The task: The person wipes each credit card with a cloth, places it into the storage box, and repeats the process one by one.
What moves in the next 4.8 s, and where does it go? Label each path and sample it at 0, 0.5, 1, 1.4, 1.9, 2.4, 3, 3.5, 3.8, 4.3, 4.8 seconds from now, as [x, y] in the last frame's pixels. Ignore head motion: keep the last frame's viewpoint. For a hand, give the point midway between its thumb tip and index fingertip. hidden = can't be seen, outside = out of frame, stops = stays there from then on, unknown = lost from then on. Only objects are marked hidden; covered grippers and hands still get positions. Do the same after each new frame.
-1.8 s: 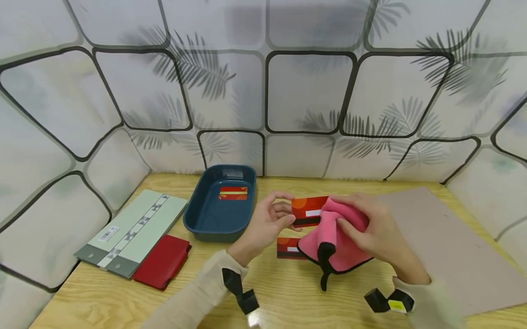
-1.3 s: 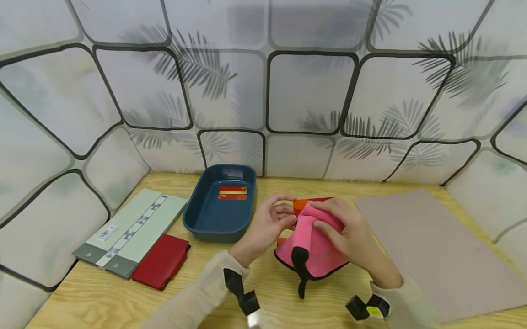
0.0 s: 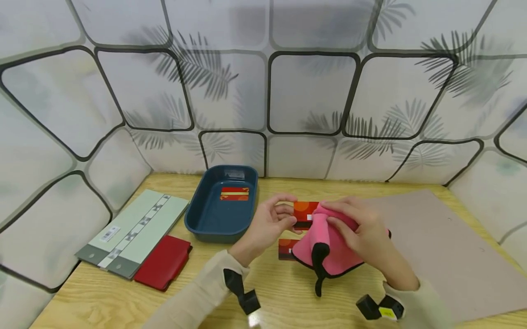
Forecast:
pink cloth with black trim: [331, 243] [332, 243] [351, 236] [352, 233] [350, 232] [333, 235] [325, 233] [315, 231] [318, 233] [336, 234] [326, 238]
red credit card with gold stripe: [308, 214] [310, 217] [311, 213] [304, 211] [297, 197] [297, 198] [298, 204] [295, 195] [298, 196] [304, 209] [301, 209]
left hand: [297, 210] [298, 212] [294, 212] [286, 203] [285, 199] [284, 204] [290, 198] [296, 196] [298, 197] [293, 201] [294, 203]
right hand: [324, 213] [329, 211] [348, 202] [352, 201] [351, 201] [327, 204] [317, 201] [305, 198] [308, 201] [328, 200] [317, 203]

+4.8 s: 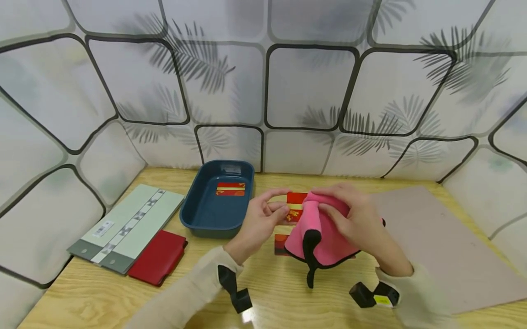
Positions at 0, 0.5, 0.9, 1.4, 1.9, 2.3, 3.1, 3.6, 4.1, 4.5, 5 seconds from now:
pink cloth with black trim: [323, 234] [311, 237] [328, 241] [324, 241] [311, 244] [320, 244] [342, 234] [341, 234] stops
red credit card with gold stripe: [298, 206] [292, 201] [294, 221] [292, 220] [281, 217] [289, 224] [283, 210] [253, 188] [237, 182] [231, 182] [232, 186]
left hand: [291, 199] [295, 205] [287, 213] [289, 214] [292, 214] [286, 216] [266, 201] [240, 182] [223, 175] [220, 175] [219, 177]
right hand: [314, 200] [300, 205] [317, 204] [311, 207] [294, 209] [307, 209] [332, 202] stops

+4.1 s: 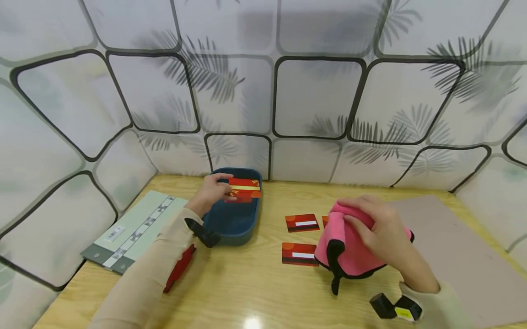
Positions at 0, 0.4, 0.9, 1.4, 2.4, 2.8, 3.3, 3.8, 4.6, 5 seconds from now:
pink cloth with black trim: [350, 243] [348, 243] [346, 243] [347, 244] [358, 239] [358, 238] [359, 238] [355, 240] [351, 246] [345, 249]
red credit card with gold stripe: [302, 222] [302, 222] [302, 222] [302, 222] [302, 222] [304, 221] [304, 222] [303, 221] [309, 208] [318, 214]
left hand: [231, 181] [228, 182] [228, 184] [243, 181] [295, 203] [301, 216] [298, 225] [297, 224] [298, 205] [306, 210]
right hand: [339, 210] [339, 211] [338, 212] [338, 213] [353, 207] [353, 207] [355, 206] [349, 207] [340, 211] [332, 217]

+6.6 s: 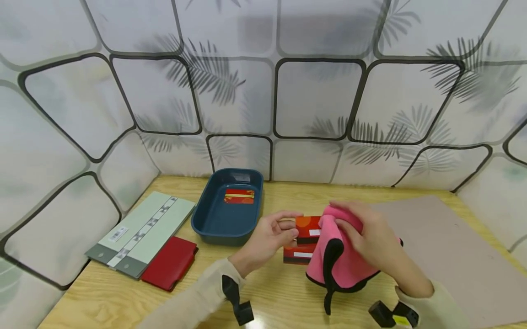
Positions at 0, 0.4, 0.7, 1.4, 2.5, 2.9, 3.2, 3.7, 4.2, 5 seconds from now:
pink cloth with black trim: [343, 251] [340, 252] [328, 253] [338, 250] [325, 254] [336, 251] [347, 248] [359, 245] [362, 246] [348, 252]
red credit card with gold stripe: [310, 229] [309, 228] [304, 221] [310, 227] [300, 224] [305, 231] [304, 228] [311, 225] [301, 214] [305, 209]
right hand: [332, 214] [328, 216] [317, 218] [327, 215] [309, 221] [324, 217] [333, 213] [345, 211] [349, 211] [333, 221]

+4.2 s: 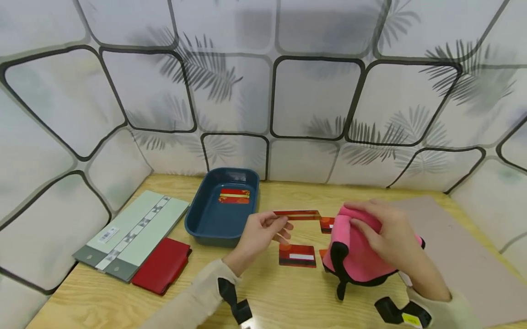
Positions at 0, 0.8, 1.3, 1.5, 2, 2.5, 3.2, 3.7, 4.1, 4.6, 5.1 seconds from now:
pink cloth with black trim: [359, 249] [345, 255] [339, 250] [340, 251] [333, 255] [326, 261] [341, 254] [341, 252] [331, 261] [331, 266] [350, 256]
red credit card with gold stripe: [297, 216] [301, 210] [306, 218] [309, 227] [307, 232] [306, 225] [310, 232] [309, 231] [306, 231] [304, 236] [312, 237]
left hand: [289, 220] [291, 217] [294, 215] [302, 221] [307, 226] [311, 228] [307, 226] [304, 227] [308, 231] [307, 238] [303, 233]
right hand: [347, 213] [331, 223] [331, 220] [331, 220] [326, 224] [315, 230] [330, 219] [330, 221] [318, 229] [316, 233] [335, 221]

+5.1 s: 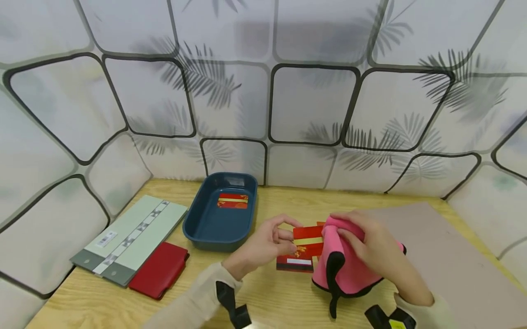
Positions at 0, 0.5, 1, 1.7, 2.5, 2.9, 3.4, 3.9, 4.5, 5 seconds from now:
pink cloth with black trim: [347, 260] [340, 262] [328, 272] [345, 257] [334, 268] [352, 259] [351, 257] [351, 259] [350, 258] [356, 254]
red credit card with gold stripe: [309, 241] [306, 242] [301, 239] [306, 240] [301, 243] [307, 240] [276, 216] [231, 190] [229, 197] [235, 201]
left hand: [300, 237] [302, 237] [305, 242] [298, 235] [303, 242] [295, 234] [261, 208] [218, 186] [216, 190] [223, 184]
right hand: [332, 225] [323, 229] [310, 241] [327, 228] [310, 238] [332, 227] [333, 227] [332, 228] [331, 229] [340, 224]

